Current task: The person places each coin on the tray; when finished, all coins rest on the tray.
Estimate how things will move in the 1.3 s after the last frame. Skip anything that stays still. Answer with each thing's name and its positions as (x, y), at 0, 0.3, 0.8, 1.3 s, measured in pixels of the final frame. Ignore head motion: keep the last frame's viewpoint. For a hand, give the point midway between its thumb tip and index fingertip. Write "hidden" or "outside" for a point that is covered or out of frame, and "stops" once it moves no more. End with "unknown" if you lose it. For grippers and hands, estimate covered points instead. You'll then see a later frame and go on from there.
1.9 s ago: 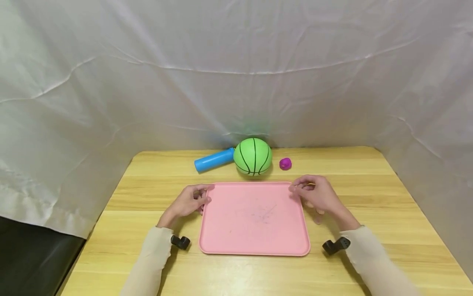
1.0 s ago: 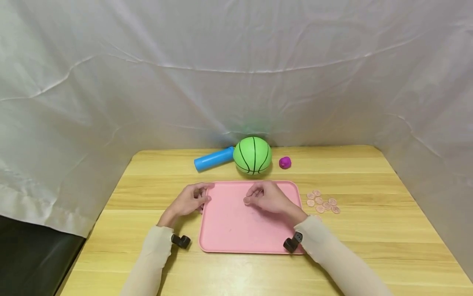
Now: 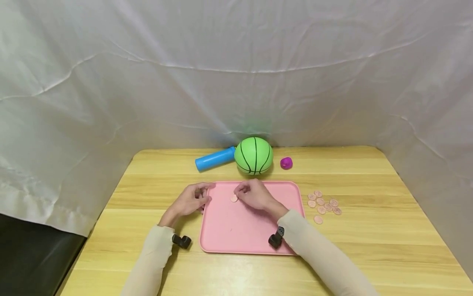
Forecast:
right hand: (237, 194) (244, 189) (265, 186) (300, 181)

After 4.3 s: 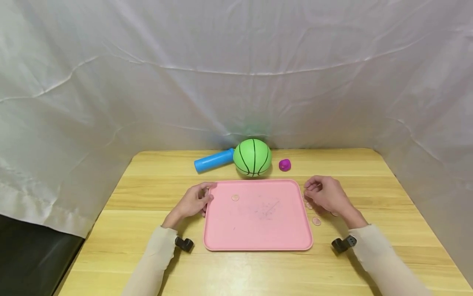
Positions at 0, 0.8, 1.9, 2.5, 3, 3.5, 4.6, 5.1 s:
small pink coin: (306, 189) (272, 191) (244, 197) stops
right hand: (306, 191) (273, 192) (246, 196) (252, 191) (265, 186) (292, 176) (330, 193) (332, 201)

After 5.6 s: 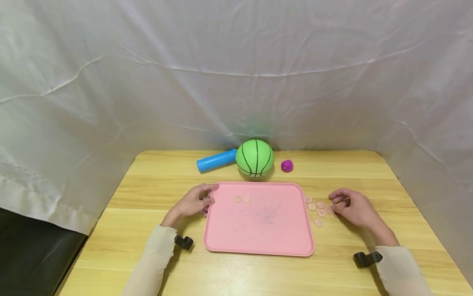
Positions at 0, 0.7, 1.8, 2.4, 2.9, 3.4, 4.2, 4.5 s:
small pink coin: (334, 205) (333, 203) (336, 202) (335, 202) (335, 202) (331, 201) (308, 198) (299, 198)
right hand: (331, 202) (329, 202) (334, 200) (331, 200) (330, 199) (329, 200) (308, 196) (299, 196)

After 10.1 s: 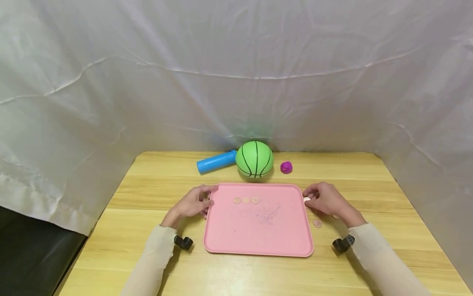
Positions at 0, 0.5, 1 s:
small pink coin: (307, 199) (303, 192) (283, 191)
right hand: (306, 200) (302, 190) (284, 189)

